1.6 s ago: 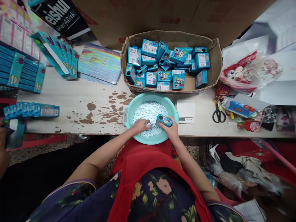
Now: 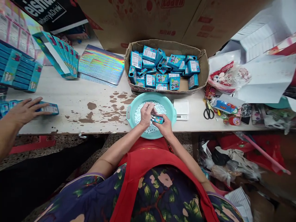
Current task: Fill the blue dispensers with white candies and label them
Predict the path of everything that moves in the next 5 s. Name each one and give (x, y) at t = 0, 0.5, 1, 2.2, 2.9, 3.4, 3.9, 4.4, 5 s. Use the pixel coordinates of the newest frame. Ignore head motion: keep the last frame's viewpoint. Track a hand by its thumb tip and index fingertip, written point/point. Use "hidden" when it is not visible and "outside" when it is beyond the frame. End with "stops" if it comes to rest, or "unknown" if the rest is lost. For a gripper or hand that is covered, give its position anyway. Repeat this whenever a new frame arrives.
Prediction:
blue candy dispenser: (158, 119) (171, 110) (168, 110) (161, 112) (162, 111) (163, 113) (166, 113) (161, 115) (163, 114)
left hand: (155, 105)/(156, 108) (158, 116)/(159, 114) (151, 125)/(150, 124) (154, 99)/(154, 106) (154, 97)/(155, 102) (156, 102)/(157, 106) (153, 118)/(151, 118) (150, 104)/(151, 110) (151, 109)/(148, 110)
right hand: (154, 122)/(156, 117) (166, 114)/(169, 109) (163, 114)/(165, 110) (157, 116)/(157, 112) (158, 114)/(159, 110) (159, 118)/(160, 111) (164, 117)/(164, 111) (158, 118)/(158, 114) (161, 118)/(161, 112)

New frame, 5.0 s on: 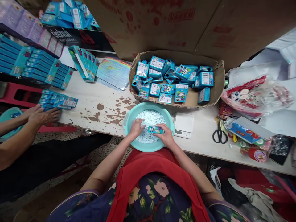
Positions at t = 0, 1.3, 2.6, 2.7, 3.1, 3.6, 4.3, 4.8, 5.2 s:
blue candy dispenser: (156, 129) (190, 120) stops
blue candy dispenser: hidden (156, 135) (153, 131) (153, 131) (152, 128) (157, 132) (162, 128) (148, 131) (150, 130)
left hand: (146, 120)/(145, 121) (147, 125)/(144, 118) (148, 116)/(148, 118) (149, 116)/(148, 118) (146, 116)/(146, 120) (145, 114)/(145, 118) (144, 138)/(144, 136) (143, 115)/(143, 118) (145, 113)/(145, 117)
right hand: (154, 133)/(156, 127) (154, 137)/(158, 131) (149, 132)/(153, 127) (149, 131)/(152, 127) (148, 131)/(152, 127) (153, 134)/(158, 129) (159, 130)/(165, 127) (145, 132)/(149, 128) (147, 131)/(151, 127)

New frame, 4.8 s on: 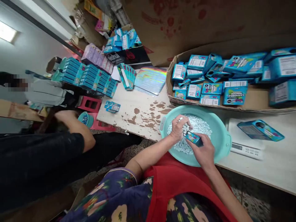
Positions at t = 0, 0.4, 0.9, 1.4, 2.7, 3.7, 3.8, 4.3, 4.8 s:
blue candy dispenser: (193, 138) (197, 138) (201, 138) (201, 139) (264, 176) (285, 183) (285, 184) (284, 186) (284, 187)
left hand: (189, 118)/(188, 122) (192, 115)/(191, 120) (198, 116)/(195, 123) (203, 118)/(199, 125) (196, 133)/(192, 135) (260, 121)/(265, 124) (261, 121)/(267, 124) (275, 131)/(268, 129) (252, 123)/(249, 122)
right hand: (190, 139)/(194, 134) (192, 138)/(198, 134) (196, 138)/(202, 134) (195, 139)/(201, 135) (262, 183)/(275, 179) (286, 189)/outside (286, 189)/(295, 187) (284, 191)/(295, 190) (284, 191)/(294, 191)

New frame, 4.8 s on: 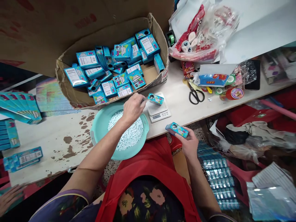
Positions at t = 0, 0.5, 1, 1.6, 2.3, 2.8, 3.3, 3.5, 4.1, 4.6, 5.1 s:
blue candy dispenser: (155, 99) (155, 99) (156, 98) (136, 129) (127, 136) (126, 135) (116, 136) (94, 138) (69, 139) stops
blue candy dispenser: (178, 129) (173, 131) (172, 120) (159, 100) (159, 100) (159, 100) (159, 100) (159, 100) (159, 100) (159, 100) (125, 135)
left hand: (144, 102)/(145, 101) (130, 118)/(131, 119) (150, 101)/(153, 94) (131, 133)/(131, 124) (108, 126)/(115, 128) (104, 129)/(113, 130) (105, 144)/(108, 140) (87, 148)/(86, 144) (65, 145)/(64, 145) (129, 142)/(130, 141) (97, 129)/(101, 137)
right hand: (176, 133)/(182, 128) (172, 134)/(177, 128) (170, 123)/(177, 117) (140, 132)/(144, 118) (124, 143)/(128, 134) (125, 141)/(128, 132) (114, 142)/(117, 132) (111, 141)/(114, 128) (168, 130)/(172, 127) (156, 105)/(164, 95) (124, 139)/(123, 131)

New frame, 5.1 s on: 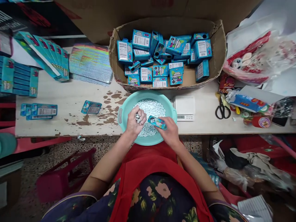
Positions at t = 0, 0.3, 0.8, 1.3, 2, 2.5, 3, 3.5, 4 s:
blue candy dispenser: (157, 122) (153, 124) (165, 123) (191, 105) (190, 105) (192, 103) (152, 118) (151, 120) (109, 111)
left hand: (140, 107)/(140, 116) (141, 106)/(141, 114) (135, 103)/(137, 109) (148, 117)/(147, 119) (150, 118)/(149, 118) (147, 118)/(147, 118) (139, 107)/(146, 110) (139, 117)/(141, 113) (109, 116)/(102, 110)
right hand: (157, 126)/(159, 118) (151, 127)/(152, 120) (165, 126)/(170, 118) (191, 107)/(198, 101) (209, 116)/(210, 114) (188, 106)/(195, 101) (150, 122)/(153, 115) (149, 124)/(151, 117) (152, 106)/(157, 94)

